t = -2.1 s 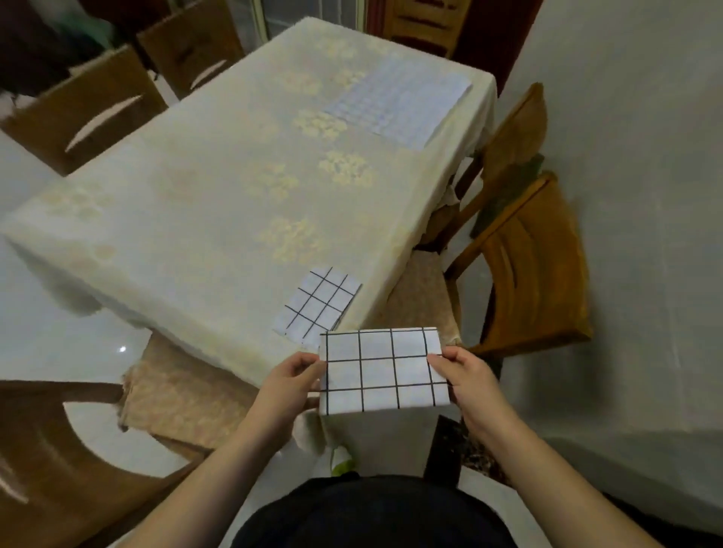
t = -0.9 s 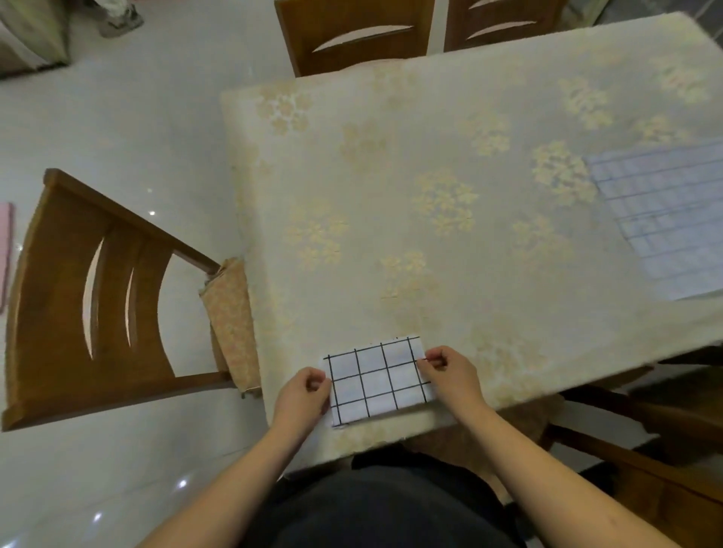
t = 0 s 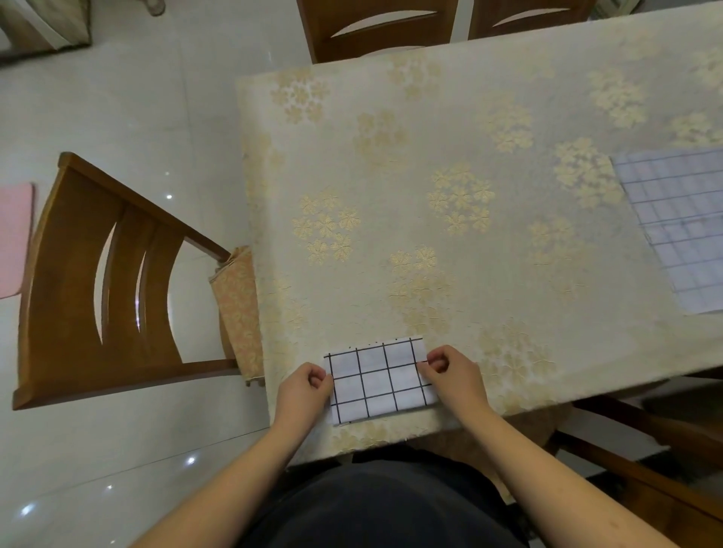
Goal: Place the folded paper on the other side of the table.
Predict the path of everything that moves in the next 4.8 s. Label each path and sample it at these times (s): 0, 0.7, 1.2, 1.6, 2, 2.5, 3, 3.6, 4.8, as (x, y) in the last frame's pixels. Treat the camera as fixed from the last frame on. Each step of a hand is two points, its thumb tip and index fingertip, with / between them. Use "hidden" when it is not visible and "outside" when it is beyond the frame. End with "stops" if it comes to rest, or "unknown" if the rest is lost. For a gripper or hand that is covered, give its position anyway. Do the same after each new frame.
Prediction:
left hand: (329, 377)/(328, 380) (365, 395)/(356, 354) (368, 403)/(356, 352) (364, 392)/(360, 346) (326, 414)/(312, 384) (154, 529)/(148, 489) outside outside outside
right hand: (420, 363)/(426, 361) (387, 382)/(397, 344) (386, 381)/(405, 342) (392, 374)/(402, 334) (351, 393)/(356, 360) (207, 502)/(216, 460) outside outside outside

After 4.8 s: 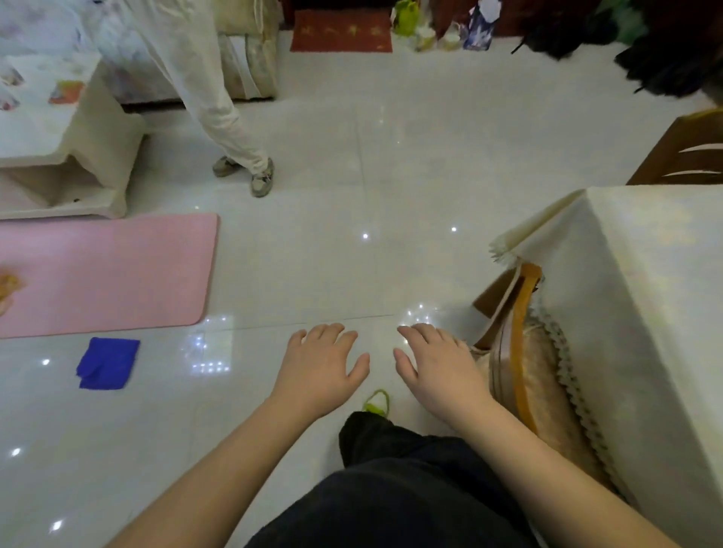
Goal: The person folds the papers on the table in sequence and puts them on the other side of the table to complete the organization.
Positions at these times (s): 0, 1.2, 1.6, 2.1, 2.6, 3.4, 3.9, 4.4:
left hand: (366, 353)/(356, 327) (469, 62)/(475, 70) (561, 25)/(563, 33) outside outside outside outside outside
right hand: (397, 347)/(399, 323) (485, 86)/(493, 93) (574, 49)/(579, 56) (663, 2)/(670, 9) outside outside outside outside

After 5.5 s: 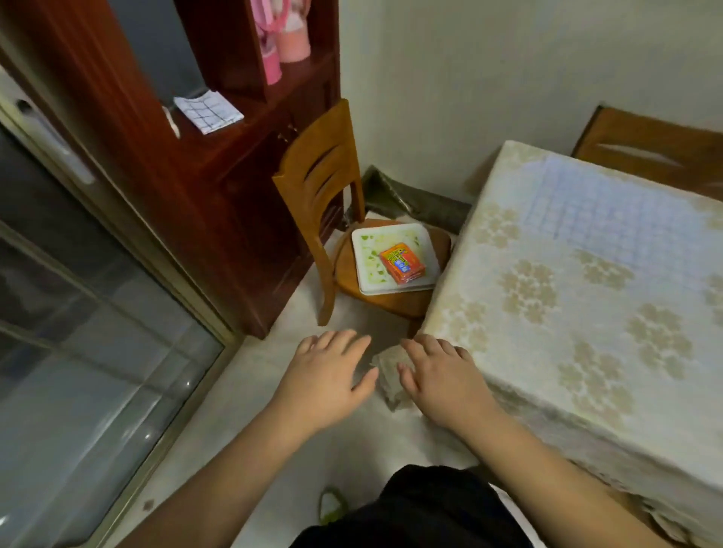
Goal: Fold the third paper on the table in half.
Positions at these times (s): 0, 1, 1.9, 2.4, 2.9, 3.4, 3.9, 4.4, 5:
white grid-patterned paper: (621, 220) (621, 220) (621, 220) (631, 195) (619, 208) (569, 246) (552, 245) (554, 240) (558, 246)
left hand: (373, 372)/(361, 347) (519, 231)/(523, 228) (556, 243)/(567, 231) (557, 249)/(561, 233) (552, 271)/(551, 259) (487, 280)/(496, 283) (477, 274)/(492, 274) (479, 269)/(505, 247) (496, 231)/(505, 230)
right hand: (404, 370)/(412, 365) (535, 251)/(543, 255) (586, 248)/(607, 238) (586, 255)/(604, 248) (588, 276)/(593, 273) (521, 319)/(526, 318) (477, 307)/(510, 288) (503, 276)/(505, 269) (518, 294)/(525, 283)

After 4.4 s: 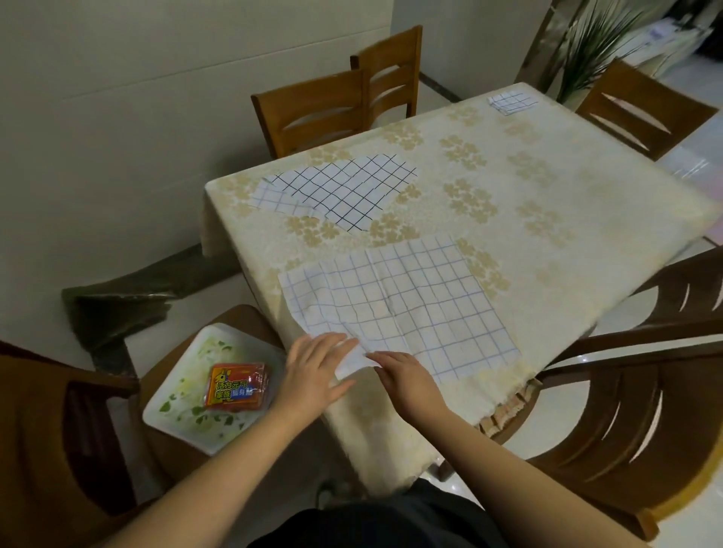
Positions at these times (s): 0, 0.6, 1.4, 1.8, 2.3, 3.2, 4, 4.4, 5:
white grid-patterned paper: (395, 311) (406, 317) (431, 322) (443, 324) (441, 321) (438, 317) stops
left hand: (351, 380)/(351, 339) (323, 323)/(329, 314) (409, 283)/(412, 280) (439, 284)/(441, 279) (444, 285)/(447, 279) (419, 325)/(411, 299) (420, 322)/(409, 294) (389, 301)/(388, 288) (399, 345)/(405, 348)
right hand: (376, 365)/(368, 352) (413, 380)/(408, 364) (466, 366)/(469, 373) (501, 346)/(506, 364) (507, 338)/(514, 355) (513, 335)/(519, 346) (525, 328)/(533, 333) (479, 295)/(477, 298) (454, 286)/(467, 289)

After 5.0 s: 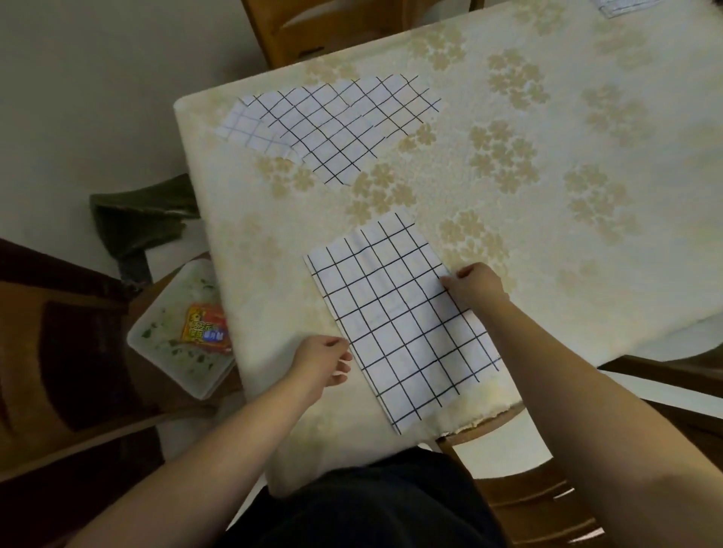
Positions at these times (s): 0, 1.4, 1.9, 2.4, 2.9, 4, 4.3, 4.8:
white grid-patterned paper: (401, 319) (368, 308) (345, 273) (323, 334) (312, 344) (323, 341) (319, 336) (313, 266)
left hand: (346, 341)/(350, 347) (297, 297)/(302, 303) (266, 227)/(263, 237) (255, 330)/(247, 321) (245, 340)/(250, 337) (297, 378)/(295, 384) (282, 367)/(279, 374) (259, 277)/(264, 278)
right hand: (439, 276)/(457, 283) (439, 274)/(437, 270) (427, 258)/(427, 246) (365, 404)/(364, 395) (351, 400)/(352, 389) (339, 289)/(358, 298) (339, 288)/(357, 298) (375, 262)/(373, 270)

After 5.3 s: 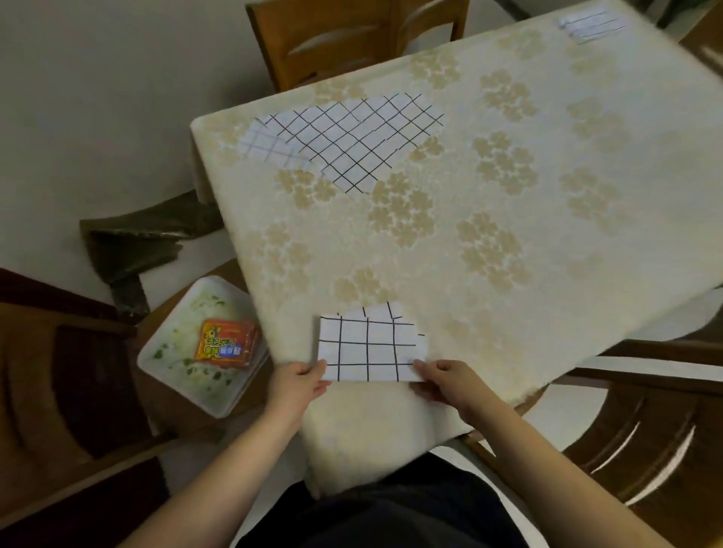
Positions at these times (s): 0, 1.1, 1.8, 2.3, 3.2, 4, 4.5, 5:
white grid-patterned paper: (369, 345) (372, 341) (368, 368) (372, 345) (369, 345) (368, 342) (350, 350) (353, 376)
left hand: (324, 361)/(322, 371) (323, 372)/(341, 361) (314, 376)/(326, 369) (326, 350)/(322, 351) (326, 348)/(320, 343) (331, 338)/(334, 336) (304, 344)/(309, 326) (304, 357)/(309, 352)
right hand: (412, 363)/(420, 380) (411, 369)/(425, 334) (416, 390)/(414, 384) (422, 364)/(424, 382) (415, 364)/(429, 360) (414, 355)/(426, 346) (397, 352)/(389, 356) (407, 384)/(410, 395)

